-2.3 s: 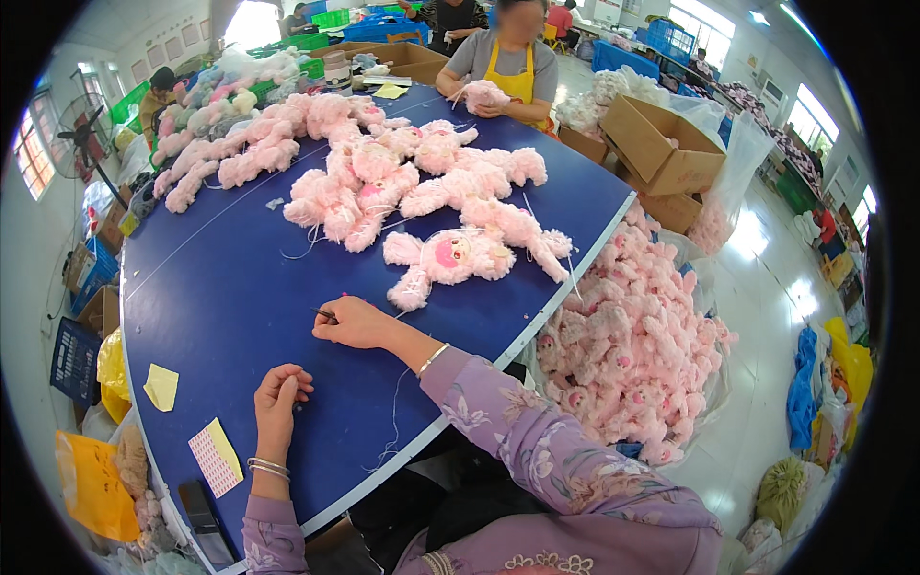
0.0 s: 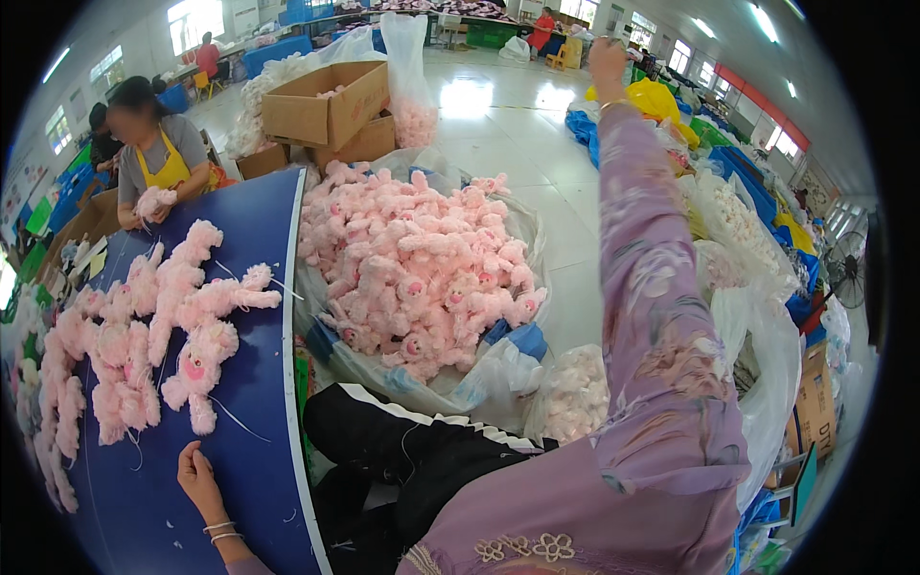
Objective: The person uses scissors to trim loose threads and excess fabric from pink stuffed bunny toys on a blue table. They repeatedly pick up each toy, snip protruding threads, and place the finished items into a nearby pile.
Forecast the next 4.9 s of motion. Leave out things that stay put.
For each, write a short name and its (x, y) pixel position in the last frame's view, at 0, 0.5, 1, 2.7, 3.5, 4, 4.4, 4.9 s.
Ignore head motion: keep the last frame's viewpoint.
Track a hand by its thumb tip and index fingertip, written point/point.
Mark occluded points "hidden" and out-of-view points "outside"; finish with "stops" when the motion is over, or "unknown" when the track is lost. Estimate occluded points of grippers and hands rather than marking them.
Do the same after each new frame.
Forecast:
small dark thread scissors: hidden hidden (467, 374) (401, 397) (387, 398) (283, 389) stops
left hand: (207, 440)/(211, 434) (211, 447)/(214, 440) (212, 444)/(216, 438) (217, 451)/(221, 445) (225, 447)/(226, 439) (230, 450)/(229, 440) (232, 458)/(232, 448) (209, 495)/(213, 487)
right hand: (607, 40)/(606, 47) (456, 355)/(457, 354) (462, 386)/(462, 391) (397, 410)/(400, 410) (379, 411)/(393, 415) (275, 408)/(284, 411) stops

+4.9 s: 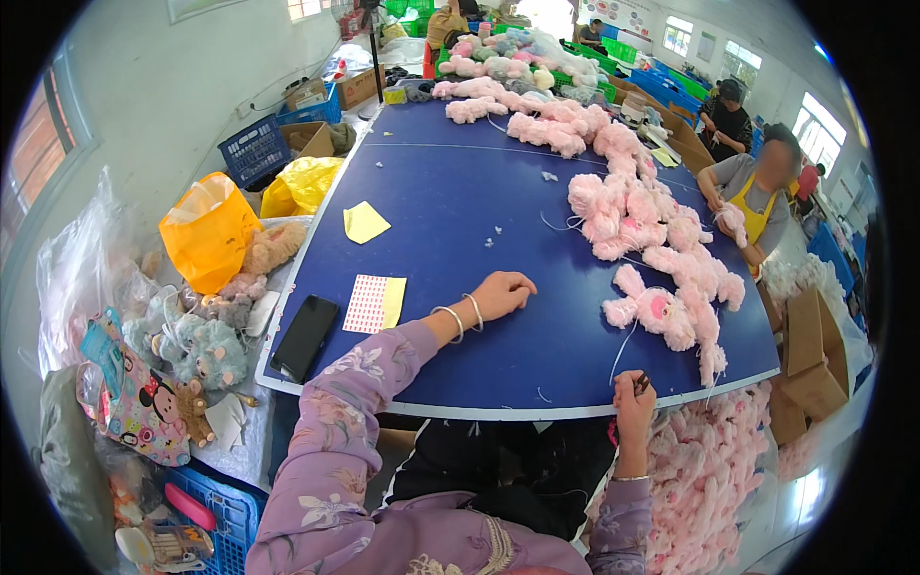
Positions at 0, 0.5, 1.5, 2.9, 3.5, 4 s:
small dark thread scissors: (641, 384) (642, 384) (628, 386) (622, 381) (627, 387) (641, 390)
left hand: (527, 291)/(533, 295) (521, 291)/(528, 295) (510, 290)/(517, 293) (505, 283)/(510, 287) (508, 287)/(514, 291) (497, 200)/(503, 199)

